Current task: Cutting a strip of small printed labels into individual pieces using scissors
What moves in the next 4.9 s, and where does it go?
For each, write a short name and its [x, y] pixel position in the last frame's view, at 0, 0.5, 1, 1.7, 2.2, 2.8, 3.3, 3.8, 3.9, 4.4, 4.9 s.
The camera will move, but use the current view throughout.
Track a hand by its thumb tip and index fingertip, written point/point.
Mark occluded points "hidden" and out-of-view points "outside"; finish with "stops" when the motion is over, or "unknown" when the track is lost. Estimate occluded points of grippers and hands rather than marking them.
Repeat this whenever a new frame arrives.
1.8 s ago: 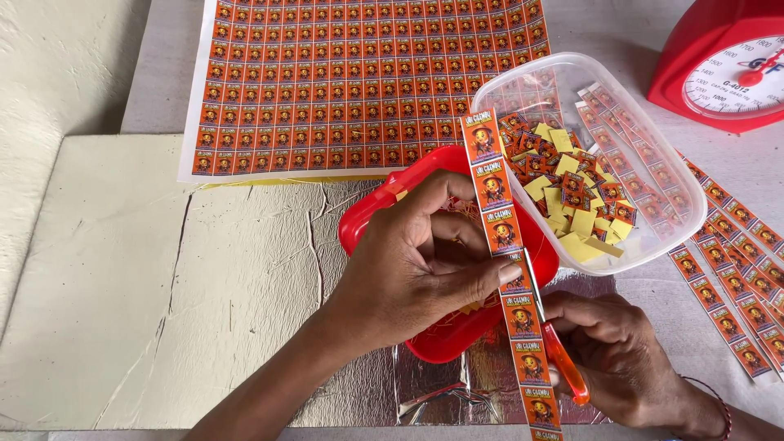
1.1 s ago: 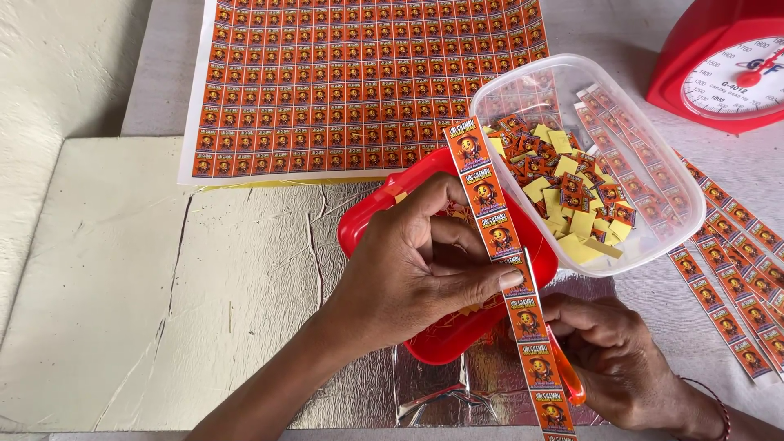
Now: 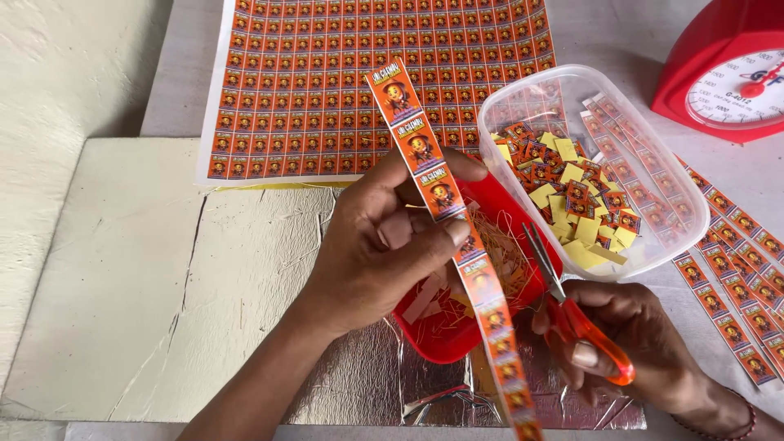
long strip of orange printed labels: [466, 245] [419, 235] [404, 251] [432, 264] [434, 263] [437, 267] [473, 307] [438, 274] [446, 275] [469, 297] [448, 281]
orange-handled scissors: [567, 309] [585, 293] [599, 258] [624, 307] [584, 338] [659, 350] [643, 285] [717, 284] [699, 319] [563, 330] [589, 322]
left hand: [461, 228]/[473, 177] [399, 193]/[363, 237] [378, 171]/[403, 205] [435, 192]/[438, 238] [438, 187]/[456, 223] [453, 218]/[472, 236] [500, 281]/[525, 287] [457, 221]/[481, 231] [462, 218]/[492, 232] [487, 260]/[525, 261] [468, 237]/[490, 244]
right hand: [571, 351]/[537, 333] [620, 332]/[548, 328] [602, 311]/[567, 293] [623, 348]/[626, 290] [588, 369]/[584, 329] [657, 394]/[665, 317] [629, 339]/[636, 243] [690, 341]/[698, 248] [678, 381]/[679, 286] [553, 380]/[562, 350] [585, 368]/[587, 311]

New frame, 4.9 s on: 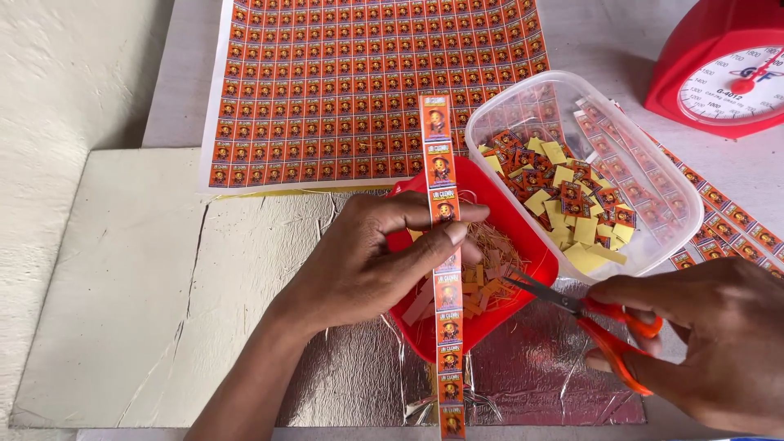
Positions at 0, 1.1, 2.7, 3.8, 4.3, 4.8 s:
long strip of orange printed labels: [447, 277] [448, 275] [541, 105] [444, 164] [432, 150] [432, 147]
orange-handled scissors: [588, 315] [603, 312] hidden [548, 276] [555, 348] [546, 340]
left hand: [465, 234]/[487, 240] [464, 229]/[421, 266] [336, 117]/[306, 116] [492, 254]/[489, 223] [488, 247]/[495, 194] [493, 248]/[496, 209]
right hand: [585, 360]/[585, 304] [593, 334]/[599, 294] unknown

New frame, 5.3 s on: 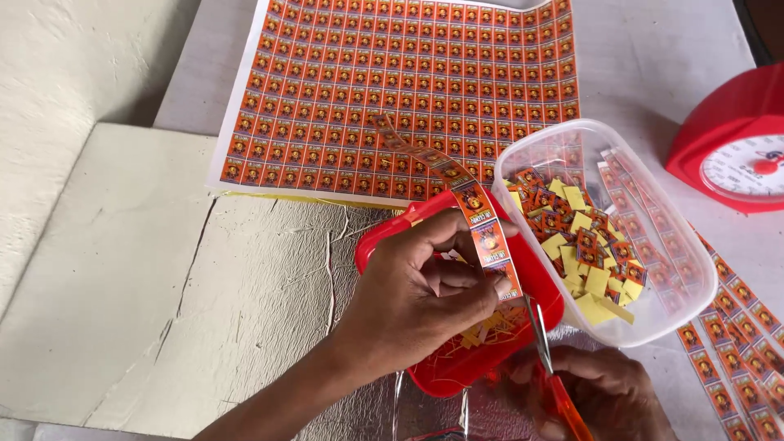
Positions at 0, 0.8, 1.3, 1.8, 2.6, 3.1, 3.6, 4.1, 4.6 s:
long strip of orange printed labels: [451, 173] [457, 181] [461, 186] [464, 188] [464, 187] [465, 188] [474, 193] [474, 193] [479, 198]
orange-handled scissors: [551, 376] [546, 363] [543, 363] [545, 364] [543, 360] [543, 364] [546, 367] stops
left hand: [508, 286]/[486, 272] [514, 292]/[501, 273] [513, 291]/[494, 277] [517, 295]/[498, 280] [514, 293]/[492, 283] [517, 296]/[520, 249] [519, 303]/[501, 286] [520, 302]/[512, 276] [524, 312]/[511, 288]
right hand: [536, 425]/[515, 373] [532, 414]/[513, 365] [526, 412]/[514, 362] [530, 411]/[515, 370] [529, 409]/[517, 369] [528, 411]/[517, 371] [530, 413]/[519, 375] [526, 411]/[518, 377] [533, 414]/[517, 378]

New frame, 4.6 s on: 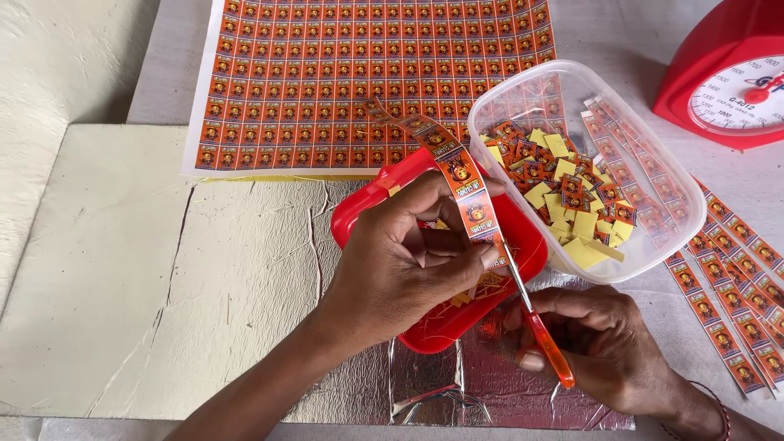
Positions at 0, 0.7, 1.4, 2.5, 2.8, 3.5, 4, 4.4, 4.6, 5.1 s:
long strip of orange printed labels: [439, 142] [444, 144] [444, 145] [417, 117] [422, 125] [426, 130] [428, 132] [435, 135] [430, 132] [435, 125]
left hand: [495, 256]/[479, 231] [500, 260]/[493, 223] [501, 261]/[500, 216] [489, 240]/[467, 150] [495, 252]/[477, 156] [494, 251]/[474, 156] [494, 249]/[474, 156] [493, 248]/[468, 165] [474, 227]/[444, 172] [478, 228]/[446, 156]

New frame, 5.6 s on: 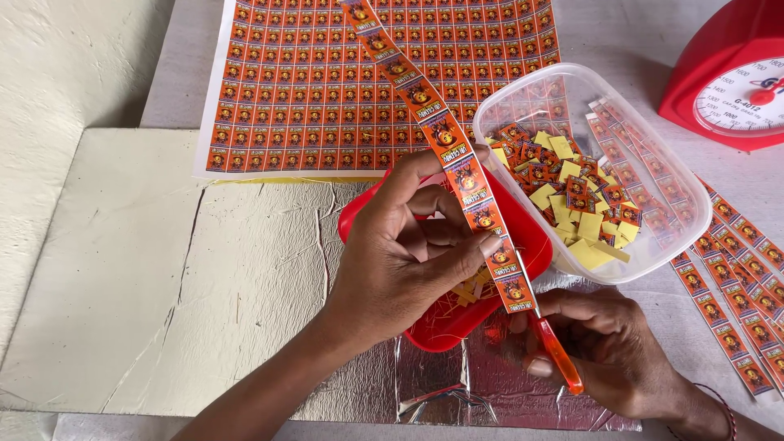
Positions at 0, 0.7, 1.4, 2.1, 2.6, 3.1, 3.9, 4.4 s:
left hand: [499, 245]/[475, 174] [499, 247]/[477, 186] [500, 246]/[479, 185] [498, 248]/[476, 183] [481, 227]/[461, 163] [495, 241]/[476, 171] [500, 250]/[481, 184] [500, 249]/[480, 186]

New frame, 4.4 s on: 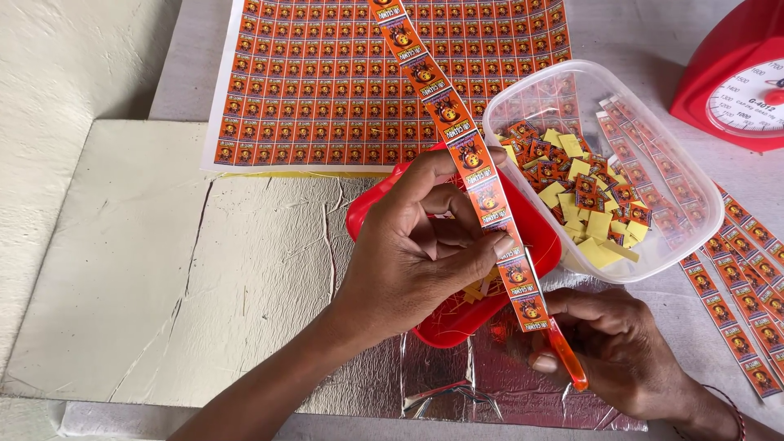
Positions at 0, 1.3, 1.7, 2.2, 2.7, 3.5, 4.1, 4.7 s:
long strip of orange printed labels: [462, 140] [465, 137] [473, 144] [475, 146] [473, 147] [474, 146] [476, 147] [467, 150]
left hand: [511, 245]/[492, 181] [497, 229]/[472, 158] [511, 241]/[491, 169] [515, 251]/[494, 179] [514, 250]/[492, 177] [515, 249]/[496, 177] [501, 233]/[480, 159] [502, 233]/[484, 172]

